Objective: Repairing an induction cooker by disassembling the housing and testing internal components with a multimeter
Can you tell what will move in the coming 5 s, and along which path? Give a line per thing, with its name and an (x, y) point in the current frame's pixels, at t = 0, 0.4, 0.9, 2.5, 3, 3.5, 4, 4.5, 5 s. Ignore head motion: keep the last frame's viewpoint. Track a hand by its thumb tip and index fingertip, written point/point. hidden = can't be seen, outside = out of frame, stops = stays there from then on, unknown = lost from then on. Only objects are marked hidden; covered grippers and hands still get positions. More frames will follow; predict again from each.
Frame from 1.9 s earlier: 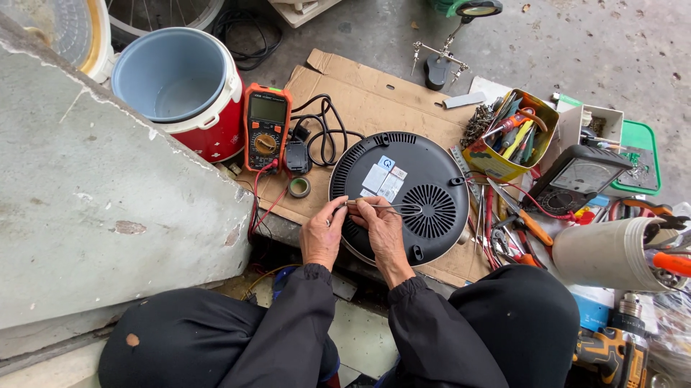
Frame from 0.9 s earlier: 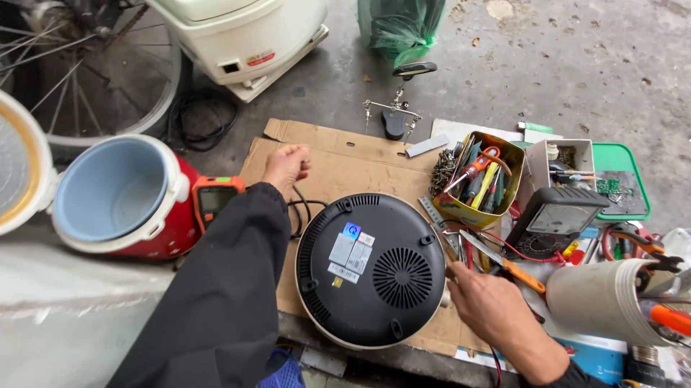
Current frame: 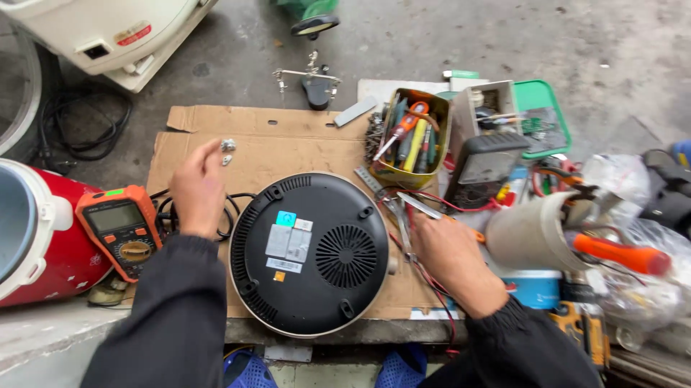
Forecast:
yellow and black cordless drill: (581, 325) (581, 325) (581, 325) outside (593, 375) (493, 342) (465, 339) (471, 358) (606, 257)
round black induction cooker: (309, 254) (309, 254) (314, 241) stops
left hand: (213, 156)/(219, 142) (243, 252)/(234, 251) (256, 254)/(248, 255) (328, 331)/(308, 306) (344, 329)/(332, 305) (351, 313)/(342, 286) (356, 300)/(344, 282) (358, 299)/(347, 280) (340, 298)/(345, 297)
right hand: (417, 233)/(423, 234) (393, 260)/(404, 266) (370, 267)/(374, 260) (643, 374)/(627, 369) unknown

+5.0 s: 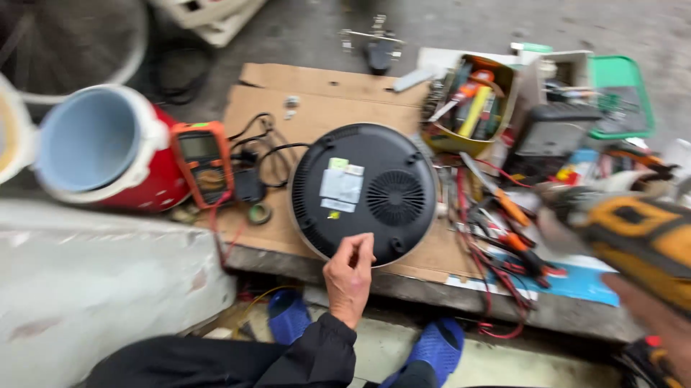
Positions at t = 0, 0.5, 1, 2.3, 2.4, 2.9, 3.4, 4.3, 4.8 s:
yellow and black cordless drill: (637, 237) (577, 231) (564, 241) (499, 290) (493, 291) (469, 294) (454, 282) (432, 256) (418, 243)
black headlamp with orange rim: (248, 183) (233, 193) (231, 187) (364, 236) (366, 235) (379, 221) (368, 215) (352, 216) (341, 230)
left hand: (364, 243)/(368, 244) (243, 212)/(224, 210) (242, 189)/(211, 182) (367, 257)/(356, 215) (370, 256)/(360, 213) (376, 246)/(372, 201) (370, 238)/(362, 199) (359, 238)/(347, 200) (350, 245)/(336, 210)
right hand: (618, 292)/(597, 275) (555, 274)/(558, 244) (524, 281)/(535, 236) (510, 338)/(514, 279) (512, 339)/(507, 269) (504, 337)/(478, 260) (477, 316)/(459, 257) (430, 285)/(443, 266) (437, 268)/(424, 231)

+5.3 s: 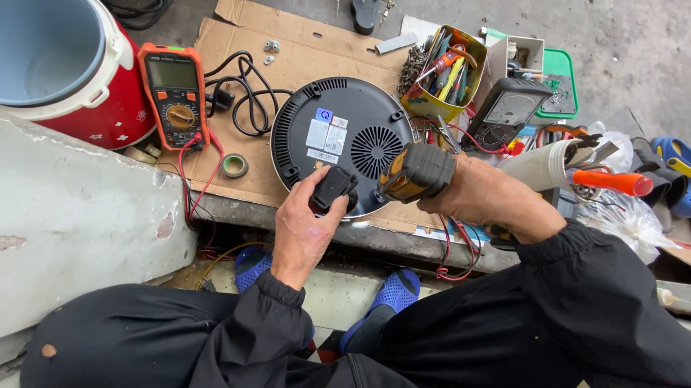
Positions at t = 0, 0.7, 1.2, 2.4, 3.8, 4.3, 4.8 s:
yellow and black cordless drill: (417, 174) (425, 181) (423, 180) (484, 170) (514, 136) (494, 127) (495, 109)
black headlamp with orange rim: (334, 190) (334, 189) (333, 182) (329, 217) (269, 83) (240, 66) (357, 45)
left hand: (345, 199)/(328, 167) (346, 198)/(325, 168) (346, 192)/(320, 160) (312, 180)/(334, 185) (273, 55)/(267, 64) (233, 26)/(235, 43) (363, 44)/(352, 20)
right hand: (415, 212)/(420, 188) (413, 219)/(424, 192) (415, 219)/(424, 195) (455, 217)/(449, 192) (479, 165)/(476, 171) (461, 156)/(462, 143) (470, 141)/(470, 120)

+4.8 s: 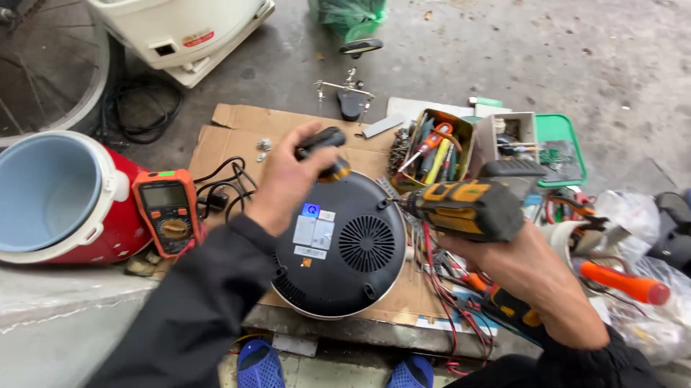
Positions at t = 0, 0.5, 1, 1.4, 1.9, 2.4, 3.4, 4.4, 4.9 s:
yellow and black cordless drill: (466, 209) (432, 187) (396, 163) (406, 159) (415, 157) (407, 164) (412, 164) (409, 170) (418, 180)
black headlamp with orange rim: (325, 153) (334, 197) (297, 200) (309, 189) (315, 185) (315, 185) (335, 180) (355, 177) (331, 167)
left hand: (328, 156)/(321, 128) (351, 202)/(323, 171) (314, 215)/(294, 165) (326, 197)/(306, 155) (328, 193)/(309, 153) (328, 190)/(308, 151) (348, 187)/(331, 153) (366, 185)/(349, 152) (340, 178)/(325, 141)
right hand: (443, 245)/(445, 216) (408, 218)/(426, 215) (383, 206)/(400, 184) (396, 192)/(407, 185) (399, 194)/(414, 188) (393, 206)/(409, 199) (397, 202)/(409, 194) (398, 200)/(412, 194) (394, 215)/(415, 197)

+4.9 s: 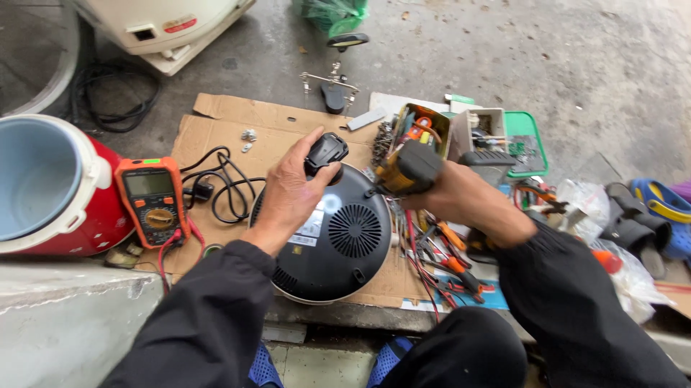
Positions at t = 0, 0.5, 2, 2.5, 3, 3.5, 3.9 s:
yellow and black cordless drill: (410, 169) (339, 138) (294, 128) (289, 131) (288, 124) stops
black headlamp with orange rim: (325, 154) (255, 146) (251, 154) stops
left hand: (335, 165)/(320, 128) (266, 158)/(249, 119) (264, 162)/(235, 126) stops
right hand: (388, 203)/(406, 186) (327, 182)/(338, 169) (292, 166)/(314, 164) (289, 170)/(308, 169) (288, 167)/(309, 161) (302, 167)/(297, 149) (290, 170)/(320, 169)

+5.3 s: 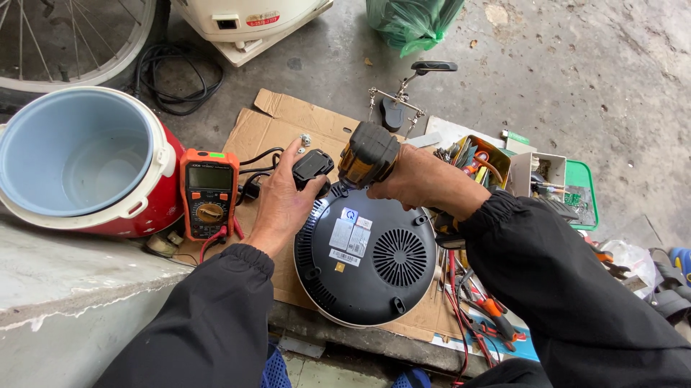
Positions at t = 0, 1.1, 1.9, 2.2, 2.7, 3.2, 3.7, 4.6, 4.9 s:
yellow and black cordless drill: (369, 155) (401, 151) (436, 213) (449, 217) (473, 223) (452, 257) (429, 301) (391, 271) (385, 268)
black headlamp with orange rim: (312, 169) (313, 190) (315, 200) (296, 176) (295, 163) (289, 273) (281, 286) (259, 269) (262, 270)
left hand: (323, 180)/(300, 139) (316, 180)/(310, 162) (317, 168)/(326, 171) (297, 151)/(295, 163) (292, 130)/(285, 155) (290, 257)/(290, 248) (267, 290)/(271, 269) (271, 293)/(258, 248) (270, 293)/(265, 247)
right hand: (359, 195)/(379, 198) (391, 200)/(388, 164) (404, 238)/(403, 230) (416, 239)/(414, 231) (444, 245)/(440, 231) (426, 297)/(425, 264) (398, 350)/(401, 324) (376, 317)/(385, 292) (369, 315)/(378, 286)

